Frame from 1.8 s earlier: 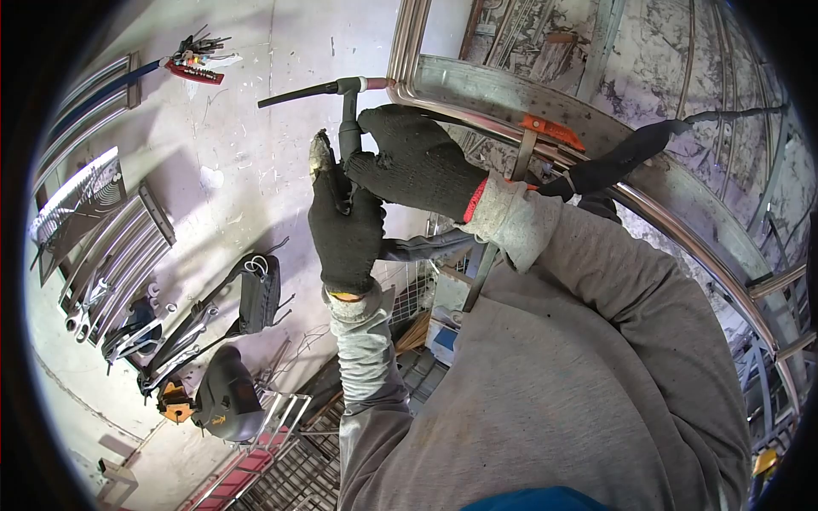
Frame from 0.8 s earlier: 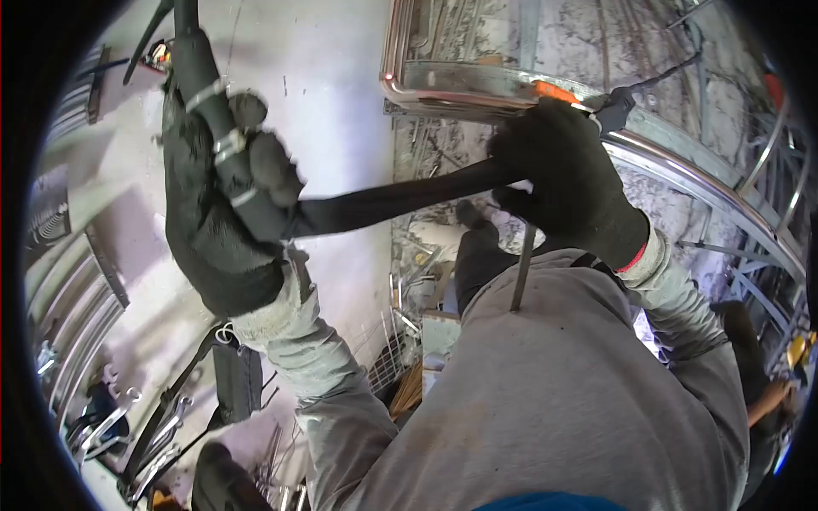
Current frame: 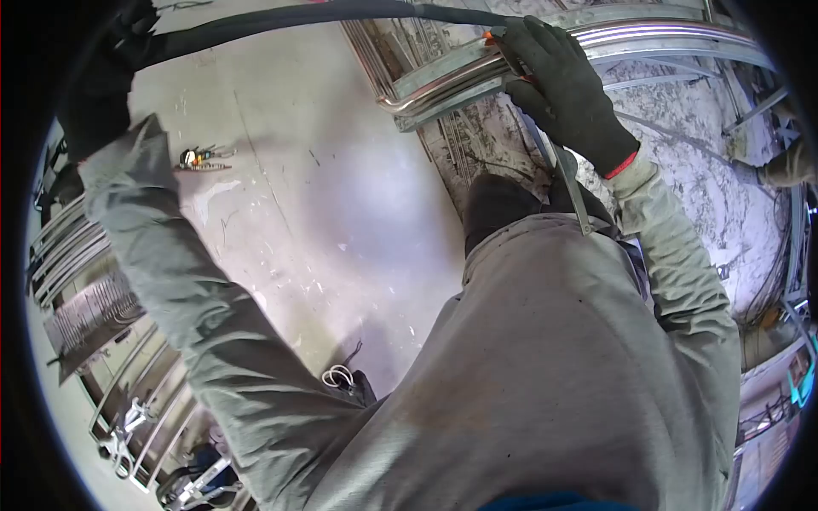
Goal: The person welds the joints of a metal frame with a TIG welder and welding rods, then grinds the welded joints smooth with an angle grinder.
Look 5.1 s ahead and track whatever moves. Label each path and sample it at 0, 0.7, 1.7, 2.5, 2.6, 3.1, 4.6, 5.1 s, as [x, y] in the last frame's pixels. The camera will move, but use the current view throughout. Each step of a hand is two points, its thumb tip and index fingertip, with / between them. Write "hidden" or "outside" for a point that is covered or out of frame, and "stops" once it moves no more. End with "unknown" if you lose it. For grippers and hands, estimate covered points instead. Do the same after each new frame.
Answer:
black TIG welding torch with sleeved cable: [134, 26] [354, 39] [373, 36] stops
right hand: [508, 73]/[500, 19] [420, 47]/[434, 35] [409, 67]/[413, 59] [413, 67]/[414, 57] stops

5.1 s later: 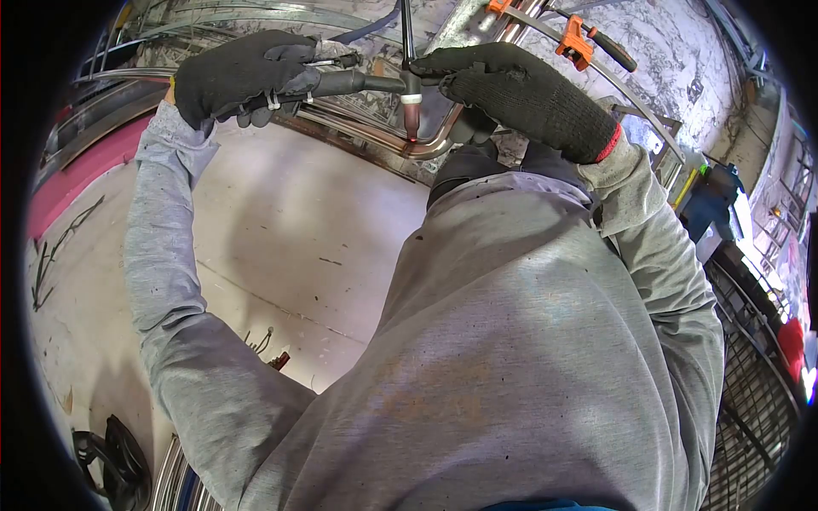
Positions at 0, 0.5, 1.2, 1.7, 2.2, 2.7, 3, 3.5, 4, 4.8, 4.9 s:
black TIG welding torch with sleeved cable: [336, 83] [336, 83] [335, 84] [335, 86] [333, 87] [335, 86] [336, 89] [338, 93] [320, 16] [188, 40] [187, 40]
left hand: [307, 67]/[311, 60] [307, 67]/[313, 59] [294, 70]/[305, 60] [301, 77]/[308, 63] [295, 78]/[300, 54] [300, 72]/[310, 45] [310, 88]/[316, 68] [308, 97]/[314, 77] [273, 49]/[290, 35] [188, 58]/[221, 42] [185, 58]/[220, 41]
right hand: [452, 85]/[424, 68] [454, 87]/[425, 72] [459, 90]/[431, 73] [459, 94]/[428, 79] [459, 93]/[426, 76] [462, 92]/[429, 75] [464, 94]/[432, 77] [469, 101]/[437, 83] [567, 135]/[527, 78] [617, 103]/[626, 58] [619, 103]/[627, 58]

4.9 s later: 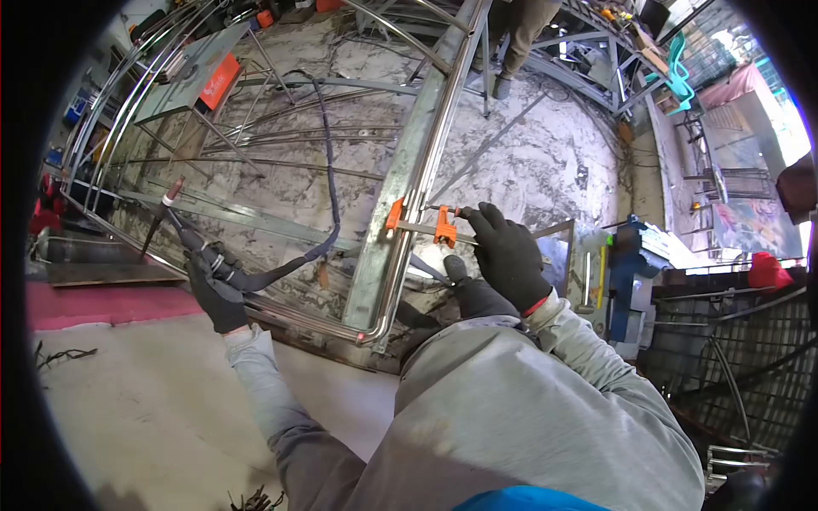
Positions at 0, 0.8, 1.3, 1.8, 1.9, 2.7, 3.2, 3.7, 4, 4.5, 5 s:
black TIG welding torch with sleeved cable: [192, 239] [167, 214] [256, 202] [243, 206] [240, 165] outside outside [440, 13] stops
orange cordless angle grinder: hidden hidden outside outside outside outside [600, 2] outside outside [570, 56] [586, 88]
left hand: [192, 254]/[214, 247] [209, 209]/[200, 195] [303, 179]/[301, 159] [277, 172]/[281, 154] [296, 121]/[291, 112] outside [438, 36]/[430, 38] [539, 6]/[525, 7] [552, 53]/[526, 45] [554, 83]/[529, 100] [595, 116]/[558, 106]
right hand: [480, 249]/[470, 215] [503, 234]/[487, 204] [559, 104]/[559, 82] [588, 77]/[592, 66] [580, 46]/[589, 36] outside [589, 47]/[584, 39] outside outside/[498, 5] [521, 19]/[494, 44] [489, 44]/[461, 76]

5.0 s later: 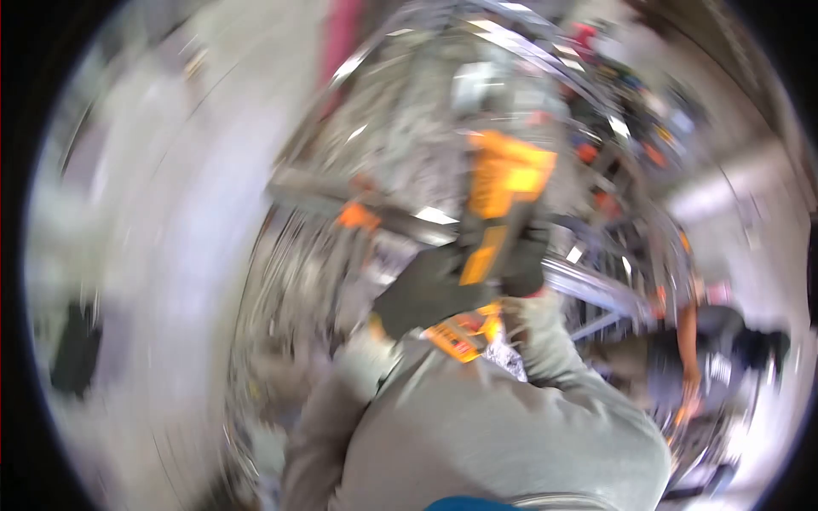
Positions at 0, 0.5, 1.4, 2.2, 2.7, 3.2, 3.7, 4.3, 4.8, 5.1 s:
orange cordless angle grinder: [495, 220] [487, 209] [435, 104] [391, 134] [401, 142] [393, 157] [390, 159] [393, 157] [385, 161] [374, 168]
left hand: [491, 297]/[490, 270] [471, 291]/[468, 274] [385, 185]/[373, 168] [395, 152]/[391, 155] [398, 143]/[416, 144] [384, 161]/[393, 158] [393, 170]/[394, 164] [381, 158]/[391, 163] [376, 163]/[382, 165] [381, 195]/[366, 169]
right hand: [533, 208]/[493, 193] [531, 183]/[467, 167] [433, 129]/[419, 119] [382, 145]/[372, 132] [393, 143]/[386, 138] [380, 157]/[373, 152] [381, 165]/[374, 155] [385, 158]/[382, 152] [379, 164]/[375, 155] [370, 168]/[374, 154]

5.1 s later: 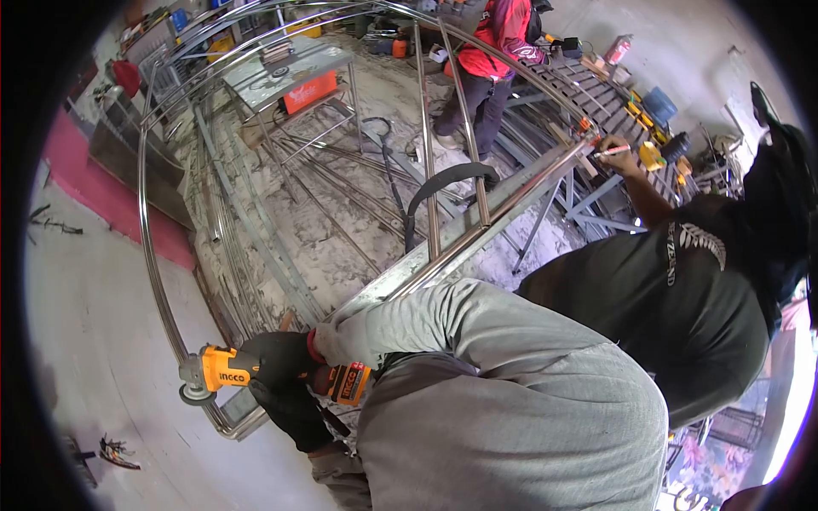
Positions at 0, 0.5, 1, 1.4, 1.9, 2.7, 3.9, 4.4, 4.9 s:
orange cordless angle grinder: [261, 372] [261, 373] [262, 366] [250, 378] [239, 362] stops
left hand: [290, 378]/[257, 371] [289, 380]/[249, 380] [269, 380]/[265, 359] [243, 385]/[247, 362] [228, 385]/[250, 349] [226, 378]/[251, 364] [233, 375]/[248, 359] [231, 374]/[249, 364] [226, 380]/[245, 365]
right hand: [260, 383]/[246, 361] [257, 383]/[250, 370] [256, 369]/[248, 367] [246, 381]/[243, 381] [252, 359]/[244, 362] [244, 370]/[246, 368] stops

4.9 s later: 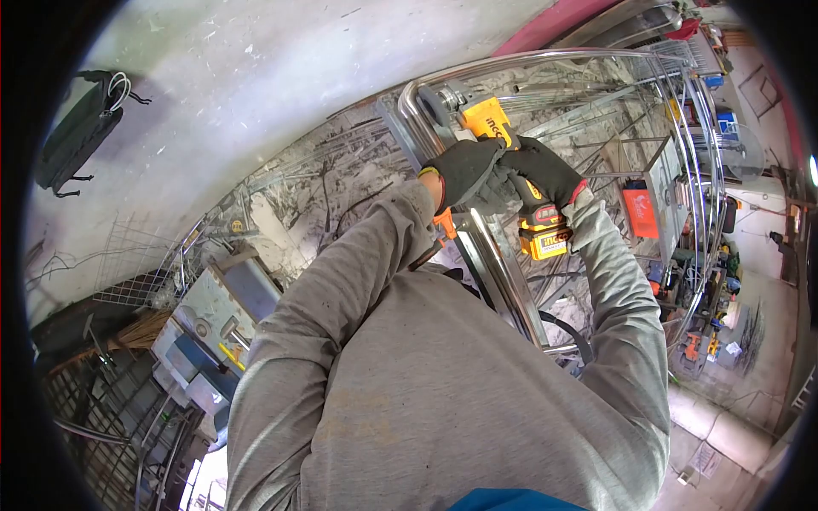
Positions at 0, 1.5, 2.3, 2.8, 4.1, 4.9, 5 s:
orange cordless angle grinder: [506, 153] [312, 88] [331, 89] [331, 85] [349, 51] [337, 64] [331, 64]
left hand: [504, 142]/[506, 166] [311, 126]/[334, 79] [320, 98]/[343, 75] [325, 96]/[348, 78] [333, 51]/[373, 41] [318, 75]/[345, 65] [316, 75]/[345, 64]
right hand: [502, 158]/[495, 158] [292, 88]/[317, 80] [383, 102]/[427, 120] [379, 101]/[428, 119] [397, 108]/[436, 119] [386, 98]/[428, 123] [385, 103]/[430, 121]

